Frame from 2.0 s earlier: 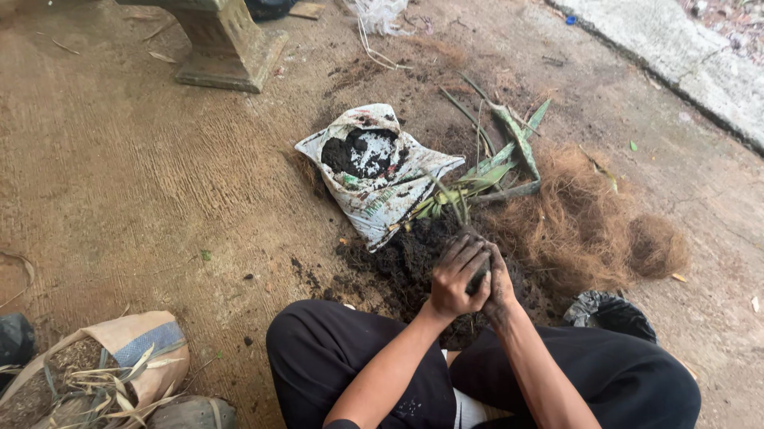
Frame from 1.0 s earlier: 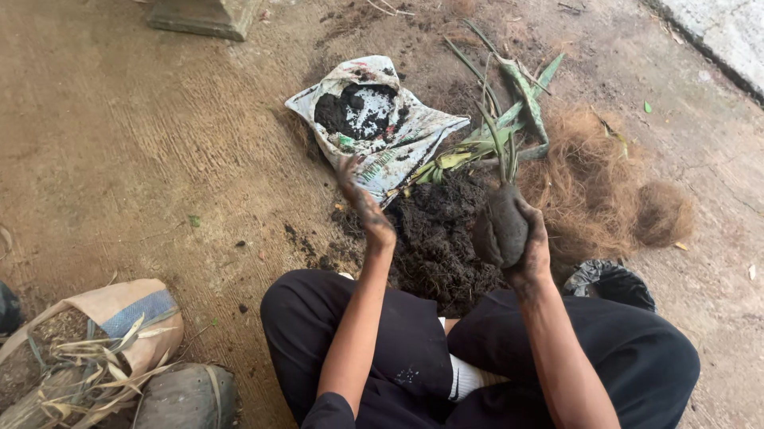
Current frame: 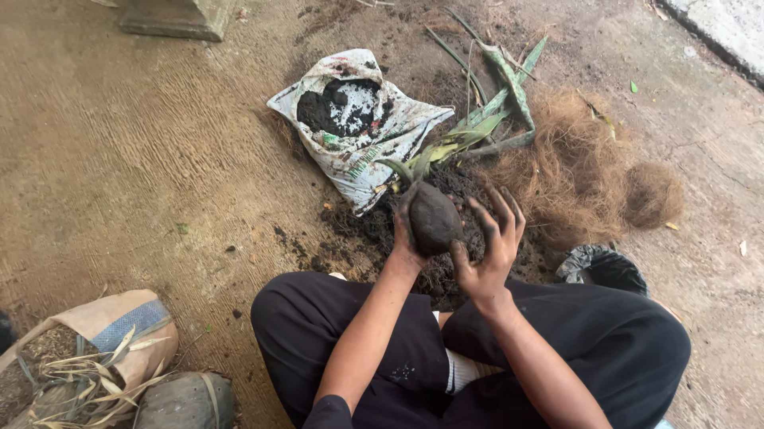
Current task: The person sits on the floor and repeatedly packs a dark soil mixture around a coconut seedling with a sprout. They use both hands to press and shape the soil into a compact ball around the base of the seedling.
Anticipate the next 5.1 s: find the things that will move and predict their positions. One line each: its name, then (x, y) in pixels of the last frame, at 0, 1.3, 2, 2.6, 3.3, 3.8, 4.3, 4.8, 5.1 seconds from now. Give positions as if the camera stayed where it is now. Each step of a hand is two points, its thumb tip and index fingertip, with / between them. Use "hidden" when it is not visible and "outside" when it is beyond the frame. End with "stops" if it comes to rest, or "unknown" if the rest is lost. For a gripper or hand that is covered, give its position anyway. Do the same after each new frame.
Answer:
dark soil ball with green seedling: (432, 219) (475, 236) (444, 220) (461, 227) (439, 229) (446, 239) (438, 235) (453, 237) (460, 230)
left hand: (411, 194)/(428, 183) (468, 225)/(476, 200) (415, 197)/(446, 194) (423, 210)/(442, 190) (402, 196)/(440, 202) (413, 212)/(428, 200) (411, 199)/(444, 204) (423, 207)/(436, 194) (469, 236)/(462, 211)
right hand: (455, 232)/(473, 199) (492, 207)/(473, 200) (494, 212)/(501, 185) (483, 195)/(462, 193) (463, 214)/(469, 198) (445, 221)/(449, 215) (460, 221)/(471, 188) (466, 207)/(460, 200) (488, 206)/(468, 204)

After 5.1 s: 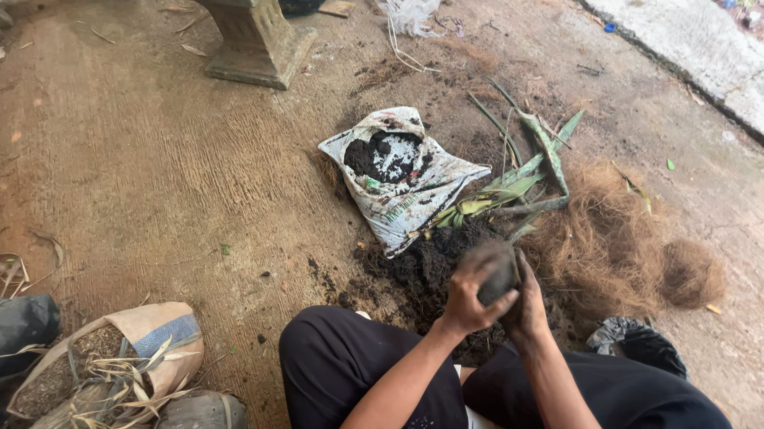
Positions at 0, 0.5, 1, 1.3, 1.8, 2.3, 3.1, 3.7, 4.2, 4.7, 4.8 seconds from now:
dark soil ball with green seedling: (495, 276) (497, 287) (508, 290) (513, 279) (511, 284) (480, 287) (483, 284) (501, 278) (483, 301) (479, 318) (481, 326)
left hand: (505, 283)/(498, 258) (484, 273)/(497, 260) (519, 283)/(521, 273) (482, 254)/(503, 256) (476, 258)/(478, 230) (451, 256)/(481, 253) (458, 250)/(488, 253) (447, 248)/(489, 243) (458, 266)/(480, 262) (449, 292)/(476, 283) (452, 294)/(482, 289)
right hand: (525, 256)/(504, 252) (514, 262)/(504, 257) (535, 265)/(519, 256) (548, 257)/(523, 246) (543, 262)/(530, 257) (517, 270)/(511, 255) (482, 276)/(529, 246) (481, 271)/(504, 255) (491, 285)/(508, 258) (501, 296)/(503, 278) (502, 291)/(503, 274)

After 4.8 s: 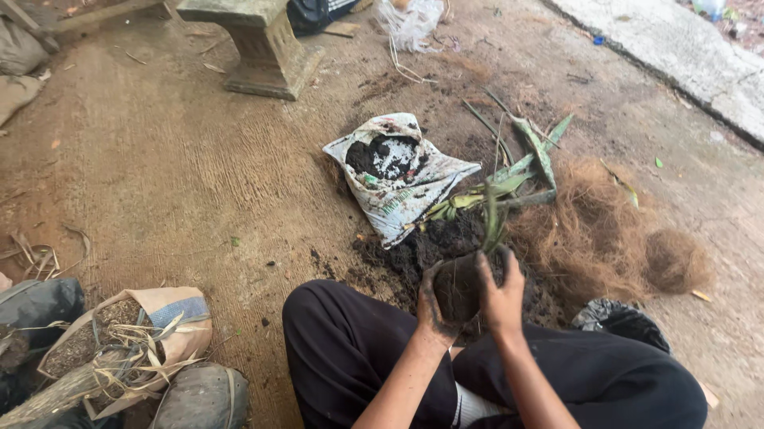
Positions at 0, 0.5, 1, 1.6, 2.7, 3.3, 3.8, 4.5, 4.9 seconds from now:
dark soil ball with green seedling: (462, 288) (460, 296) (459, 287) (466, 286) (478, 279) (485, 283) (487, 284) (474, 276) (491, 275)
left hand: (437, 263)/(463, 257) (441, 268)/(452, 265) (439, 263)/(463, 262) (465, 254)/(470, 254) (461, 249)/(476, 248) (465, 254)/(475, 252) (482, 257)/(487, 252) (457, 242)/(469, 245) (476, 247)/(484, 241)
right hand: (478, 254)/(480, 242) (468, 263)/(461, 264) (477, 259)/(466, 257) (482, 263)/(489, 246) (502, 269)/(490, 257) (513, 283)/(511, 263) (488, 282)/(508, 263) (468, 277)/(489, 258) (529, 268)/(514, 249)

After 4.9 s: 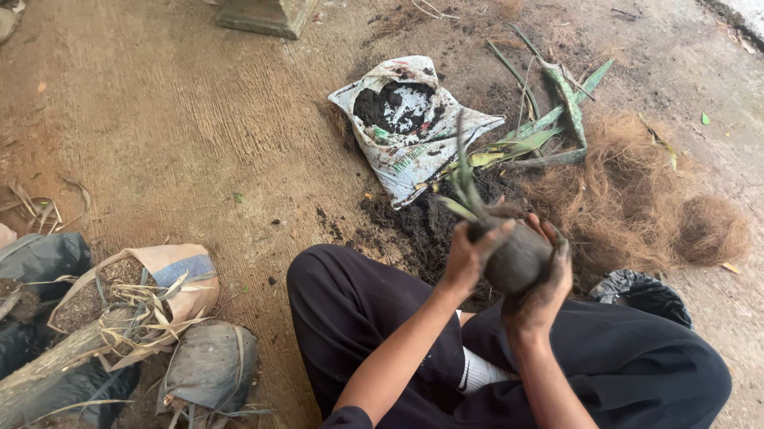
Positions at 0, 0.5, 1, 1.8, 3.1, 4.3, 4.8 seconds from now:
dark soil ball with green seedling: (514, 256) (525, 268) (513, 266) (485, 249) (476, 253) (503, 250) (504, 248)
left hand: (500, 225)/(508, 217) (512, 240)/(511, 220) (490, 234)/(501, 215) (461, 220)/(477, 204) (457, 225)/(474, 211) (484, 233)/(492, 205) (469, 231)/(469, 191)
right hand: (561, 254)/(542, 227) (561, 266)/(565, 231) (518, 274)/(553, 246) (518, 256)/(535, 212) (528, 253)/(501, 218) (531, 233)/(513, 218) (534, 234)/(517, 220)

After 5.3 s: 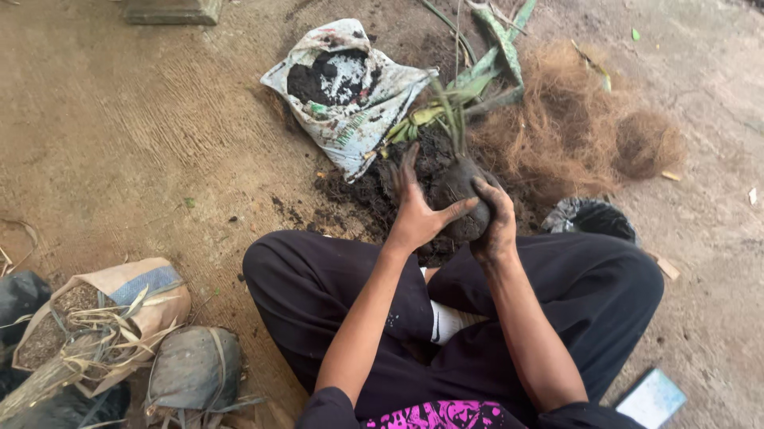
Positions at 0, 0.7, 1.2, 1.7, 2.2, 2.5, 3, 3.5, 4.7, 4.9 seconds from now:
dark soil ball with green seedling: (461, 201) (459, 197) (446, 203) (467, 207) (468, 211) (419, 207) (430, 215) (425, 222) (420, 205) (427, 205)
left hand: (468, 203)/(414, 142) (464, 205)/(398, 145) (444, 194)/(441, 182) (462, 207)/(431, 175) (435, 190)/(423, 172) (395, 185)/(418, 173) (396, 196)/(427, 194) (402, 197)/(431, 191) (396, 187)/(426, 179) (398, 189)/(427, 178)
right hand: (482, 186)/(470, 170) (481, 182)/(468, 171) (493, 174)/(472, 165) (478, 180)/(460, 176) (490, 179)/(457, 180) (505, 179)/(483, 170) (436, 207)/(444, 178) (416, 225)/(426, 191) (492, 190)/(487, 160) (460, 202)/(470, 174)

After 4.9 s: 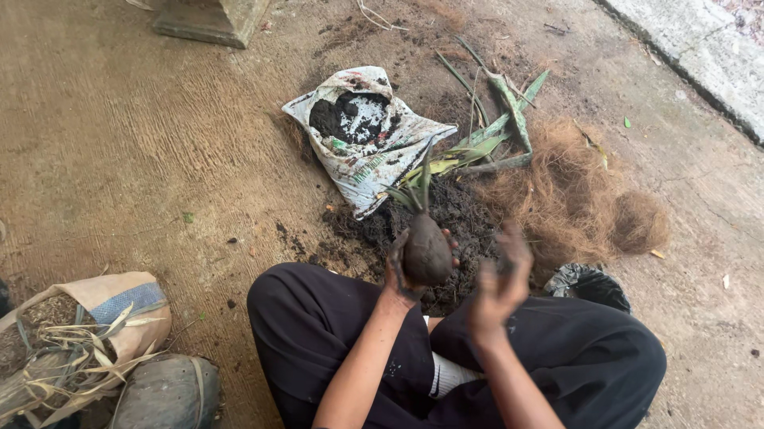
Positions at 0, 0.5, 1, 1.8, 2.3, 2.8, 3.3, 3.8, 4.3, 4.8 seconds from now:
dark soil ball with green seedling: (426, 251) (440, 263) (432, 258) (429, 254) (434, 261) (443, 265) (445, 268) (440, 261) (425, 260) (438, 267)
left hand: (402, 233)/(428, 226) (413, 230)/(435, 228) (408, 235)/(430, 223) (431, 253)/(428, 232) (410, 240)/(436, 240) (422, 239)/(437, 229) (429, 240)/(443, 234) (421, 235)/(433, 221) (406, 226)/(427, 232) (404, 225)/(446, 230)
right hand: (469, 257)/(480, 232) (470, 239)/(455, 232) (422, 269)/(447, 232) (482, 238)/(487, 224) (464, 242)/(478, 227) (481, 237)/(468, 228) (472, 237)/(452, 231) (455, 245)/(445, 239) (428, 269)/(442, 244) (437, 272)/(444, 256)

